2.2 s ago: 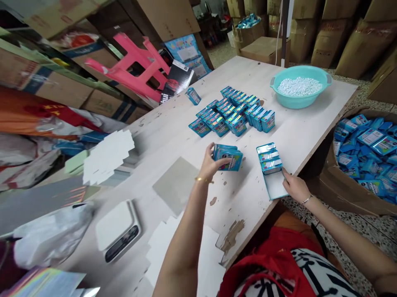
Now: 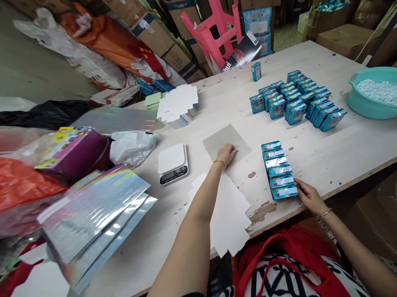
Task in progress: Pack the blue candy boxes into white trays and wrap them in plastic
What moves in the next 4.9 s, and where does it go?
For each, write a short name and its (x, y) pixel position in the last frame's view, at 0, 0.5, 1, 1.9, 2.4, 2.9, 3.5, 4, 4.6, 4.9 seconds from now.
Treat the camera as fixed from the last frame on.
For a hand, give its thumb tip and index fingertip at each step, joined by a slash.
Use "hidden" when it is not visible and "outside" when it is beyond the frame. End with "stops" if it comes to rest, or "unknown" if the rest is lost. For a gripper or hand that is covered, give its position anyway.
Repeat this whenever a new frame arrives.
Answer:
white cardboard tray with blue rim: (278, 175) (279, 174) (280, 188) (277, 171) (279, 177) (239, 243) (267, 236) (271, 232) (268, 236) (274, 235)
bunch of three blue candy boxes: (274, 154) (274, 154) (274, 154) (274, 154) (275, 155) (231, 217) (270, 211) (274, 207) (271, 211) (280, 210)
bunch of three blue candy boxes: (282, 182) (282, 182) (282, 182) (283, 181) (280, 186) (232, 275) (266, 262) (272, 256) (268, 263) (276, 260)
clear plastic bag: (226, 146) (226, 144) (260, 166) (305, 164) (313, 168) (280, 175) (291, 173) (286, 170) (286, 171) (290, 170)
left hand: (237, 150)/(234, 151) (234, 145)/(232, 148) (257, 161)/(250, 175) unknown
right hand: (296, 188)/(291, 179) (296, 188)/(292, 179) (268, 179)/(272, 155) (294, 179)/(289, 181) (295, 180)/(288, 177) (277, 194)/(271, 186) (280, 183)/(276, 184) (280, 184)/(274, 184) (277, 190)/(274, 191) (281, 187)/(276, 191)

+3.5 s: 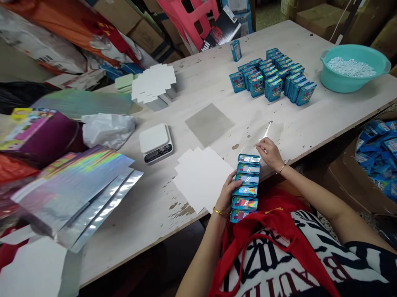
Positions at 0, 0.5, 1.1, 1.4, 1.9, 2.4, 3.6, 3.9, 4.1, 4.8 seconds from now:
white cardboard tray with blue rim: (247, 190) (250, 186) (246, 187) (251, 185) (253, 177) (250, 177) (250, 177) (250, 177) (250, 177) (242, 187)
bunch of three blue candy boxes: (248, 169) (252, 165) (248, 165) (255, 165) (257, 158) (253, 159) (253, 159) (253, 159) (253, 159) (239, 169)
bunch of three blue candy boxes: (244, 204) (249, 199) (244, 200) (251, 199) (251, 188) (246, 189) (246, 189) (246, 189) (246, 189) (243, 200)
clear plastic bag: (265, 136) (261, 136) (264, 141) (267, 140) (263, 134) (262, 132) (258, 132) (252, 139) (250, 147) (241, 180)
left hand: (243, 181)/(241, 171) (245, 177)/(243, 166) (242, 178)/(243, 168) (249, 177)/(247, 166) (247, 165)/(247, 162) (246, 145)/(245, 148) (243, 152)/(240, 157) (242, 161)/(240, 167) (240, 166)/(238, 172) (237, 212)/(234, 218)
right hand: (257, 147)/(254, 149) (258, 149)/(254, 151) (258, 158)/(255, 160) (261, 156)/(257, 160) (264, 148)/(257, 149) (270, 148)/(270, 151) (269, 157)/(272, 159) (269, 160)/(271, 165) (267, 164)/(269, 168) (266, 204)/(270, 208)

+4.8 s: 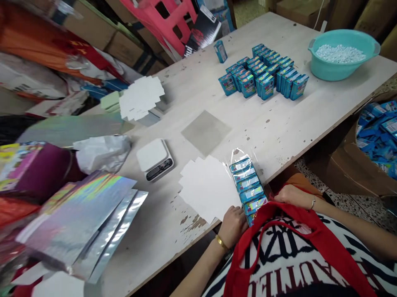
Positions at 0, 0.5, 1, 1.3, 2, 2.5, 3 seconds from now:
white cardboard tray with blue rim: (249, 191) (244, 154) (243, 154) (255, 147) (261, 148) stops
bunch of three blue candy boxes: (244, 173) (235, 137) (234, 136) (241, 142) (247, 146) stops
bunch of three blue candy boxes: (254, 204) (248, 158) (247, 159) (268, 141) (274, 140) (274, 141) (277, 142)
clear plastic bag: (247, 183) (243, 151) (242, 152) (255, 141) (260, 143) stops
left hand: (248, 215)/(246, 221) (250, 177)/(245, 181) (226, 129)/(222, 128) (231, 146)/(230, 150) (239, 165)/(241, 156) stops
right hand: (275, 203)/(280, 206) (267, 165)/(268, 162) (254, 174)/(256, 173) (283, 127)/(280, 135) (298, 135)/(282, 141) (300, 137)/(282, 142) (302, 138)/(284, 142)

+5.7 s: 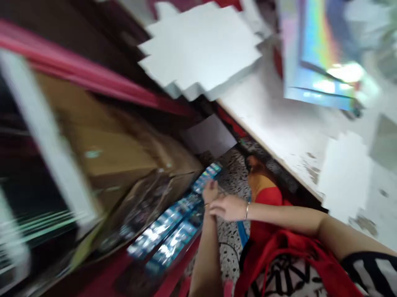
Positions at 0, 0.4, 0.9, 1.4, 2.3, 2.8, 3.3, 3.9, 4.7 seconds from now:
white cardboard tray with blue rim: (207, 179) (275, 243) hidden hidden hidden hidden hidden hidden hidden
bunch of three blue candy boxes: (213, 172) (278, 230) hidden hidden hidden hidden hidden hidden hidden
bunch of three blue candy boxes: (201, 184) (270, 252) hidden hidden hidden hidden hidden hidden hidden
clear plastic bag: (207, 177) (274, 241) hidden hidden hidden hidden hidden hidden hidden
white and blue foldable cardboard tray blank: (345, 178) (345, 178) (358, 178) (370, 223) (368, 222) (371, 219) (369, 215) (376, 217) (367, 209)
left hand: (218, 179)/(218, 177) (332, 222)/(341, 208) (374, 211)/(358, 204) (370, 267)/(368, 260) (368, 241)/(356, 236) (374, 246)/(360, 240) (374, 247)/(360, 240) (382, 249)/(379, 237) (378, 254)/(396, 237)
right hand: (214, 213)/(215, 213) (363, 269)/(349, 262) (395, 255)/(377, 244) (372, 261)/(375, 248) (380, 276)/(374, 261) (381, 265)/(375, 250) (368, 264)/(372, 251) (377, 263)/(392, 259) (366, 246)/(362, 236)

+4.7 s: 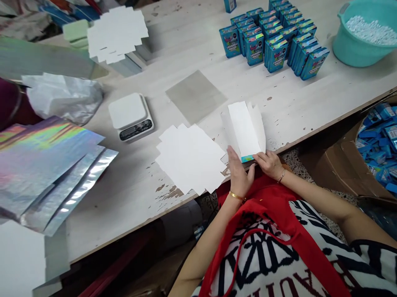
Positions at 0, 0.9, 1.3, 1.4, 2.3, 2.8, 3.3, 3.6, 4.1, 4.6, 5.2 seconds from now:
white and blue foldable cardboard tray blank: (244, 132) (247, 130) (238, 136) (238, 138) (236, 146) (242, 151) (248, 154) (248, 154) (249, 152) (250, 150) (251, 150)
left hand: (252, 164)/(240, 146) (252, 159)/(254, 159) (263, 158)/(264, 157) (263, 158)/(265, 157) (257, 148)/(259, 149) (239, 135)/(237, 134) (238, 140)/(238, 140) (240, 139)/(238, 141) (241, 138)/(242, 139) (240, 135)/(243, 136) (239, 135)/(241, 137)
right hand: (256, 161)/(252, 157) (257, 158)/(266, 139) (265, 140)/(257, 128) (265, 140)/(257, 128) (263, 147)/(251, 133) (253, 149)/(254, 135) (264, 139)/(258, 139) (262, 139)/(258, 139) (260, 137)/(258, 137) (261, 135)/(258, 135) (262, 134)/(259, 135)

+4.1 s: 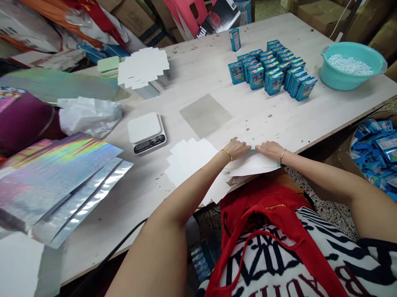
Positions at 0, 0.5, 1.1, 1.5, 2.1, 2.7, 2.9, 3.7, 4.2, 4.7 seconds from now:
white and blue foldable cardboard tray blank: (252, 163) (253, 161) (254, 161) (255, 159) (254, 157) (256, 156) (257, 156) (256, 155) (255, 157) (263, 151)
left hand: (245, 151)/(246, 151) (244, 148)/(246, 149) (243, 148)/(245, 149) (245, 149)/(248, 145) (252, 158)/(250, 160) (253, 165)/(250, 165) (250, 166)/(249, 164) (250, 163)/(249, 163) (253, 157)/(251, 146) (252, 164)/(256, 160)
right hand: (263, 149)/(260, 149) (263, 147)/(260, 147) (265, 146)/(261, 147) (266, 143)/(261, 144) (263, 162)/(260, 152) (269, 160)/(268, 160) (269, 160)/(268, 161) (267, 161)/(269, 159) (274, 150)/(276, 152) (269, 180)/(270, 174)

